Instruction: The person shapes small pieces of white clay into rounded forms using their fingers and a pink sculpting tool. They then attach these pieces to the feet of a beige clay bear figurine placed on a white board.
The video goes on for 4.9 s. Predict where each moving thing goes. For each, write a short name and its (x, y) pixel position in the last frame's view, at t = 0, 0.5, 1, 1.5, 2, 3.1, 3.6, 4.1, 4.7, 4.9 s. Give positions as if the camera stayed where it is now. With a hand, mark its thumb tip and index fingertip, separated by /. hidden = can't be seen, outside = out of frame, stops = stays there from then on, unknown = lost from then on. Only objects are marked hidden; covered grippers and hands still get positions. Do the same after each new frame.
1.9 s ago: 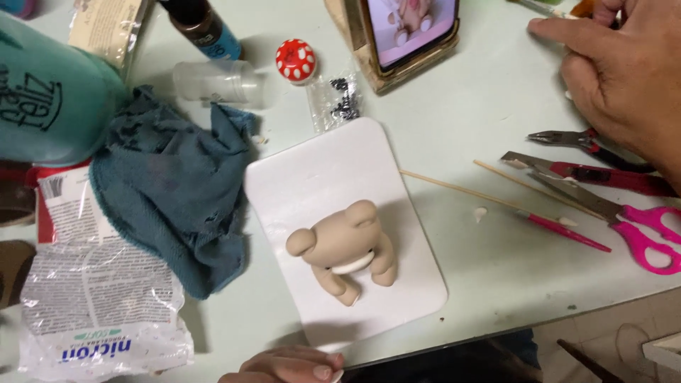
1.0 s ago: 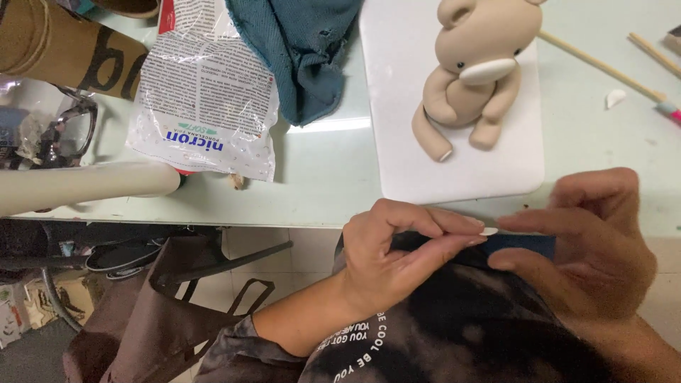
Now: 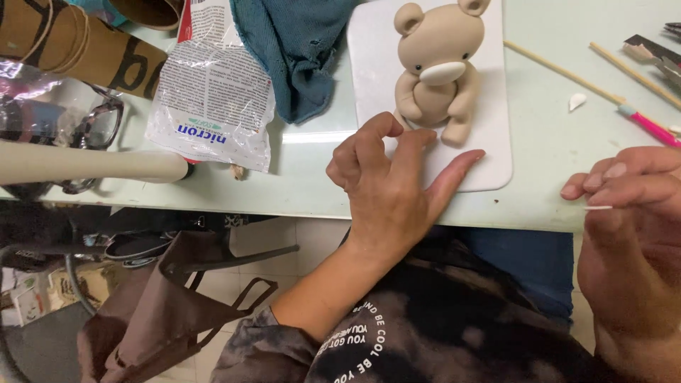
small white clay disc: (599, 207) (584, 201) (534, 204) (512, 216) (513, 221) (525, 234) (527, 241) (529, 249) (525, 256) (528, 256)
beige clay bear leg: (455, 131) (467, 129) (503, 193) (506, 208) (508, 212) (513, 223) (515, 230) (519, 244) (515, 250) (516, 245)
left hand: (479, 153)/(429, 140) (476, 132)/(448, 144) (507, 203)/(490, 186) (499, 219)/(485, 198) (504, 224)/(484, 206) (512, 242)/(479, 211) (519, 251)/(478, 216) (524, 261)/(485, 225) (520, 267)/(482, 236) (519, 262)/(479, 229)
right hand: (603, 206)/(600, 206) (581, 197)/(587, 194) (543, 206)/(537, 197) (524, 217)/(527, 205) (525, 222)/(524, 218) (560, 247)/(568, 205) (531, 256)/(624, 248) (530, 247)/(605, 261) (531, 244)/(547, 248) (570, 270)/(669, 274)

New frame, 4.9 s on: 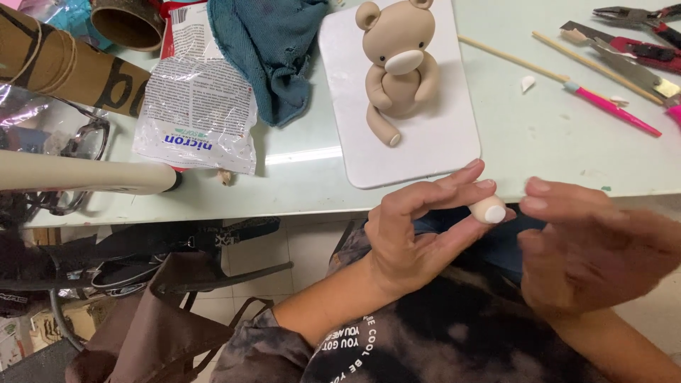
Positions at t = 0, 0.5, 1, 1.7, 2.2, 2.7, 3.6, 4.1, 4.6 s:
small white clay disc: (495, 214) (499, 213) (495, 202) (499, 208) (495, 209) (492, 208) (462, 203) (466, 207) (472, 209)
beige clay bear leg: (485, 209) (491, 209) (485, 199) (488, 204) (485, 206) (481, 204) (454, 200) (459, 204) (463, 205)
left hand: (488, 222)/(448, 194) (496, 228)/(451, 193) (492, 215)/(443, 181) (496, 221)/(452, 181) (492, 221)/(452, 184) (485, 222)/(447, 185) (456, 212)/(424, 182) (464, 217)/(427, 183) (466, 219)/(435, 185)
right hand: (536, 227)/(615, 214) (500, 246)/(514, 236) (516, 253)/(534, 212) (541, 270)/(578, 234) (493, 262)/(527, 241) (510, 244)/(581, 201) (547, 172)/(545, 193) (488, 217)/(559, 191) (475, 209)/(530, 214)

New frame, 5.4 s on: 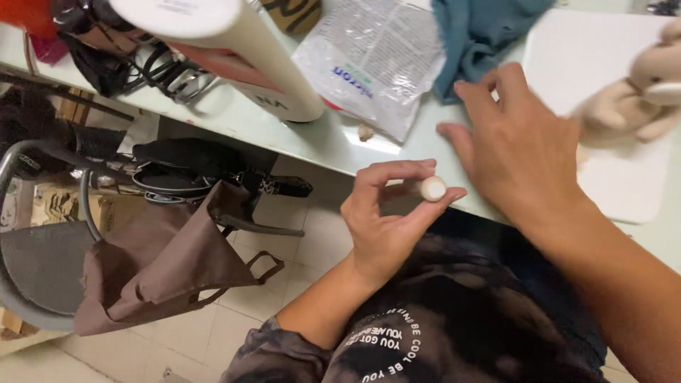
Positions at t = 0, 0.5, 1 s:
small white clay disc: (435, 189) (415, 112) (420, 73)
beige clay bear leg: (430, 188) (409, 112) (414, 73)
teal cloth rag: (481, 37) (478, 3) outside
left hand: (456, 195)/(413, 170) (424, 117)/(402, 98) (420, 78)/(405, 67)
right hand: (446, 131)/(463, 87) (490, 71)/(489, 66) (467, 86)/(476, 70)

